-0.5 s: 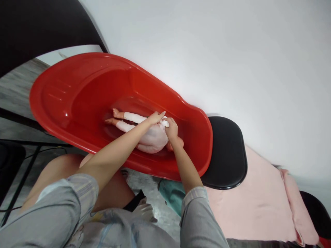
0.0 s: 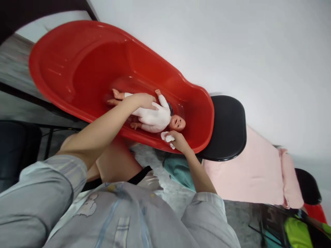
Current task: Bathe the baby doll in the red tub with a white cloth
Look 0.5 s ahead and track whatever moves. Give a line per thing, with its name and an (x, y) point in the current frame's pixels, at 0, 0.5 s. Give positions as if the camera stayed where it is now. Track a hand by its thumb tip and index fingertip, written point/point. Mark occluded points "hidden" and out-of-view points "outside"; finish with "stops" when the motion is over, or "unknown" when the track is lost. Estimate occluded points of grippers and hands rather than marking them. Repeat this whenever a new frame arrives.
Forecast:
right hand: (172, 142)/(164, 138) (159, 150)/(159, 138)

